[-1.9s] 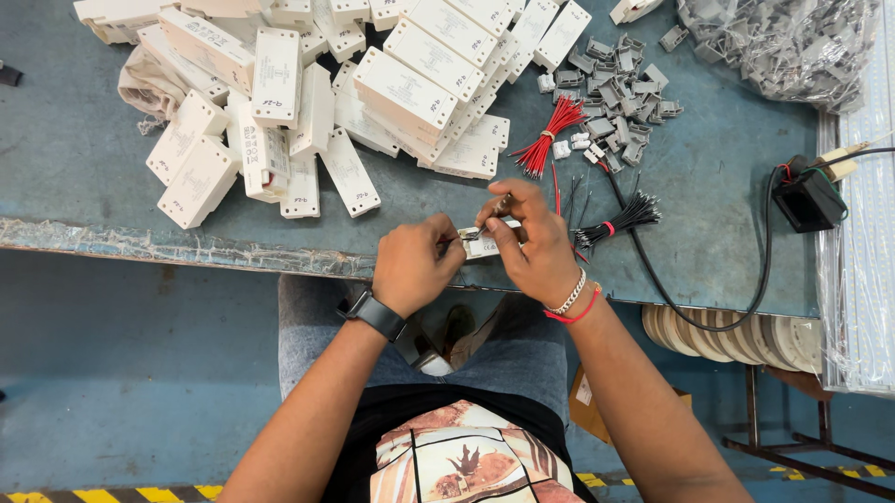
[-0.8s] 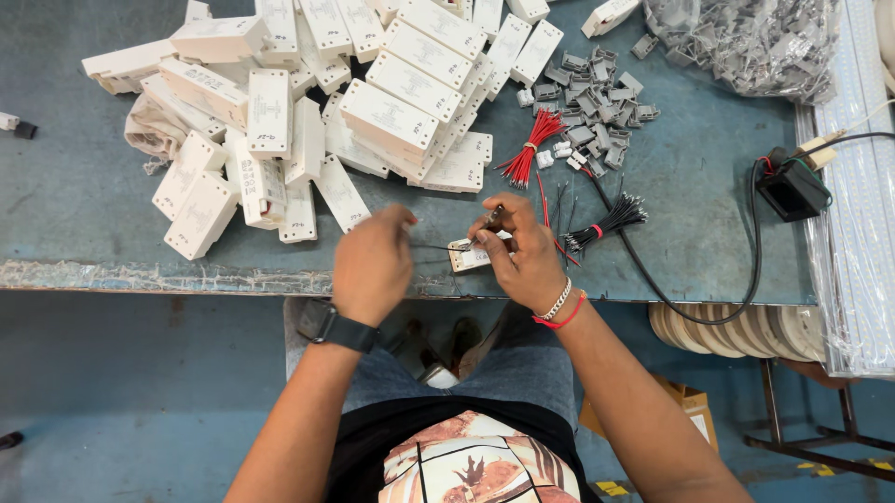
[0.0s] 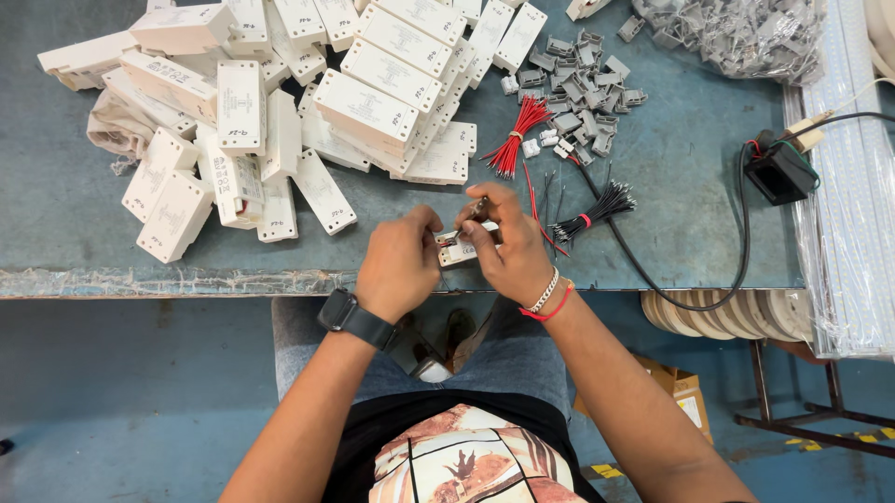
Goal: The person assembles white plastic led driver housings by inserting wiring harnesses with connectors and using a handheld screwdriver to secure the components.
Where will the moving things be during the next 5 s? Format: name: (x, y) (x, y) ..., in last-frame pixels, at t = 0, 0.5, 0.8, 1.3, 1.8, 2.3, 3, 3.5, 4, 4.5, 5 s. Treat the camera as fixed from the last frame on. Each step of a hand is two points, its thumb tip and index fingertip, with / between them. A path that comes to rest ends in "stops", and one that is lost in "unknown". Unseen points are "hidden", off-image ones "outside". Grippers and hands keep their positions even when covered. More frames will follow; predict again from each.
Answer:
white LED driver housing: (467, 246) (467, 246) (467, 246) (467, 246) (467, 246) (467, 246) (454, 242) (452, 246) (459, 239) (447, 282) (486, 316)
small metal screwdriver: (473, 217) (461, 219) (466, 216) (667, 172) (662, 188) (656, 204) stops
grey plastic terminal cap: hidden hidden hidden hidden (587, 118) (502, 198) (441, 243) (442, 245) (470, 234) (460, 283) (495, 324)
red and black wire pair: (442, 243) (445, 244) (441, 242) (436, 238) (432, 239) (432, 239) (422, 242) (422, 232) (432, 232) (429, 291) (506, 318)
left hand: (429, 242)/(435, 228) (431, 233)/(440, 223) (437, 234)/(440, 226) (429, 241)/(428, 236) (420, 239)/(425, 232) (422, 244)/(425, 232) (417, 242)/(415, 217) (419, 243)/(420, 217) (461, 265)/(426, 193) (482, 277)/(454, 204) (495, 331)/(471, 218)
right hand: (468, 225)/(472, 189) (459, 228)/(457, 198) (460, 228)/(458, 193) (655, 167)/(671, 144) (593, 120)/(601, 112) (501, 221)/(495, 185) (446, 264)/(433, 229) (439, 269)/(430, 229) (453, 254)/(466, 213) (462, 307)/(460, 252) (521, 310)/(478, 263)

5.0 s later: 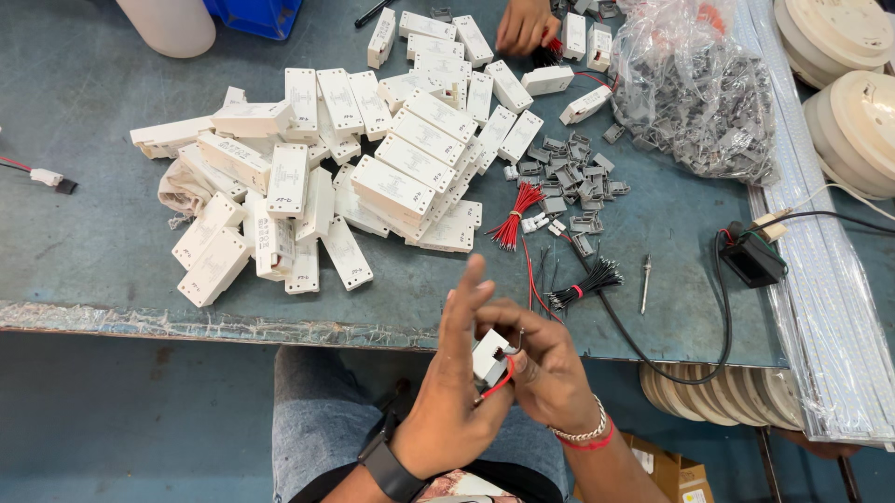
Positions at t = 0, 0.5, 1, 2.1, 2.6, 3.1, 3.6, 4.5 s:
white LED driver housing: (489, 359) (503, 362) (518, 378) (513, 370) (487, 352) (556, 147) (539, 32) (539, 32)
grey plastic terminal cap: (496, 372) (510, 371) (539, 373) (524, 376) (491, 328) (561, 124) hidden hidden
red and black wire pair: (506, 366) (513, 342) (572, 326) (521, 319) (482, 271) hidden hidden hidden
left hand: (497, 379)/(478, 278) (503, 381)/(501, 274) (549, 417)/(491, 278) (555, 379)/(523, 314) (482, 306)/(487, 291) (436, 268)/(435, 269) (433, 274)/(432, 275) (436, 287)/(434, 285)
right hand: (520, 359)/(483, 320) (536, 364)/(494, 336) (545, 391)/(513, 342) (564, 377)/(512, 356) (512, 346)/(476, 308) (563, 134)/(557, 107) (523, 178)/(526, 166) (441, 275)/(450, 237)

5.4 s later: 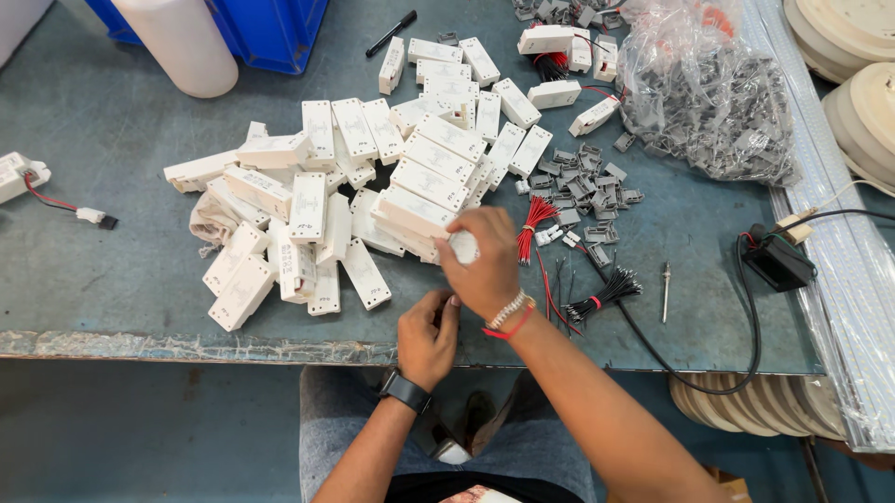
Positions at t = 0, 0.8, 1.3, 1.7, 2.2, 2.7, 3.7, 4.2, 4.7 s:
white LED driver housing: (461, 247) (496, 305) (495, 320) (497, 314) (498, 313) (492, 319) stops
small metal screwdriver: (666, 291) (666, 291) (666, 291) (666, 291) (666, 291) (666, 291) (568, 278) (489, 294) (493, 293)
red and black wire pair: hidden hidden hidden hidden (568, 269) (511, 308) (450, 318) stops
left hand: (455, 297)/(453, 296) (471, 319)/(446, 283) (480, 337)/(483, 300) (489, 332)/(485, 299) (495, 327)/(485, 295) (486, 309)/(490, 296) (462, 320)/(456, 317) stops
right hand: (439, 241)/(451, 227) (525, 303)/(520, 294) (575, 289)/(580, 277) (548, 275)/(570, 284) (570, 248)/(575, 254) (539, 291)/(540, 289) (563, 280)/(582, 241) (491, 298)/(490, 263) (493, 298)/(492, 261)

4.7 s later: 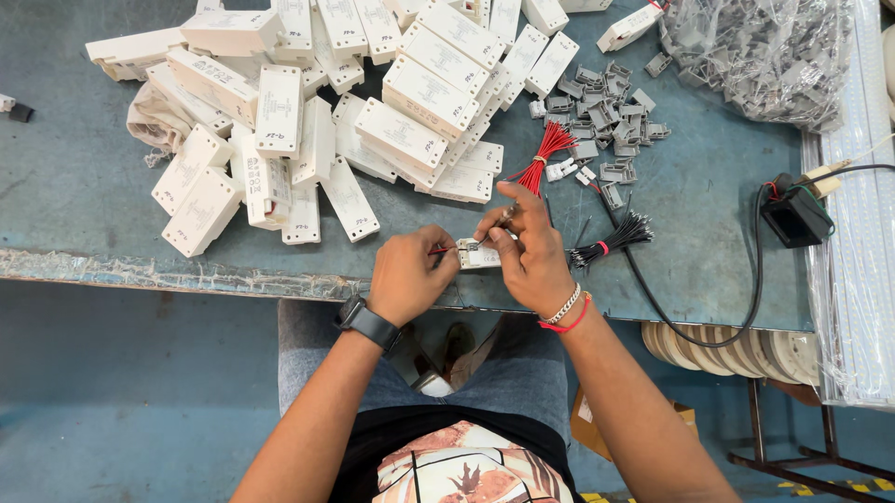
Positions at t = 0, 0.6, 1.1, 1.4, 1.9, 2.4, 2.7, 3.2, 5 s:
small metal screwdriver: (496, 224) (487, 229) (496, 223) (501, 219) (499, 219) (490, 223) (487, 224) (468, 224) (702, 214)
red and black wire pair: (443, 250) (459, 248) (447, 246) (454, 246) (466, 245) (464, 246) (466, 247) hidden hidden
left hand: (453, 254)/(448, 250) (462, 253)/(457, 251) (438, 212)/(436, 210) (450, 229)/(471, 200) (451, 244)/(464, 239) (449, 240)/(459, 238) (453, 240)/(461, 238) (468, 236)/(459, 233) unknown
right hand: (496, 230)/(501, 186) (487, 236)/(489, 203) (496, 228)/(508, 188) (500, 227)/(517, 183) (501, 228)/(515, 186) (492, 232)/(502, 190) (492, 233)/(501, 192) (485, 236)/(485, 205) (591, 224)/(590, 200)

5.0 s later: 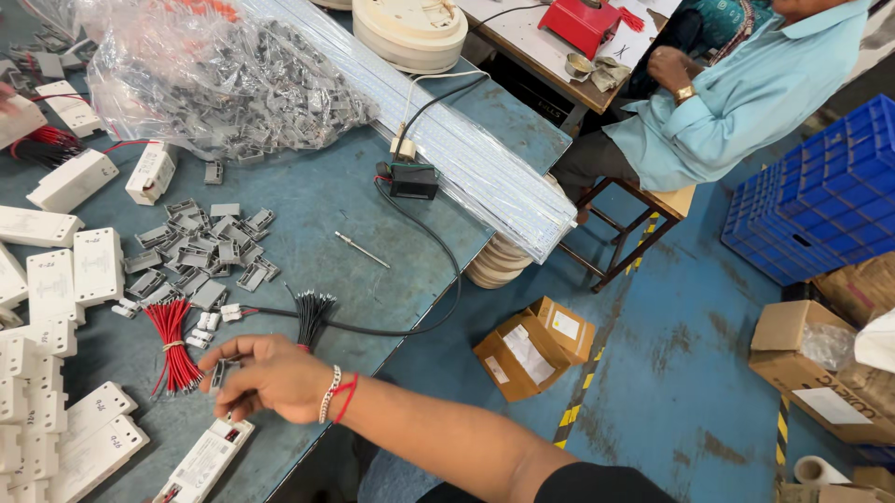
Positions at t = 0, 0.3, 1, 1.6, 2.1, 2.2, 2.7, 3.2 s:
white LED driver housing: (206, 462) (206, 462) (187, 460) (200, 450) (188, 459) (187, 460) (193, 440) (196, 435)
grey plastic terminal cap: (224, 374) (189, 417) outside outside outside outside outside outside
right hand: (227, 390)/(208, 370) (214, 385)/(193, 388) outside outside outside outside outside outside

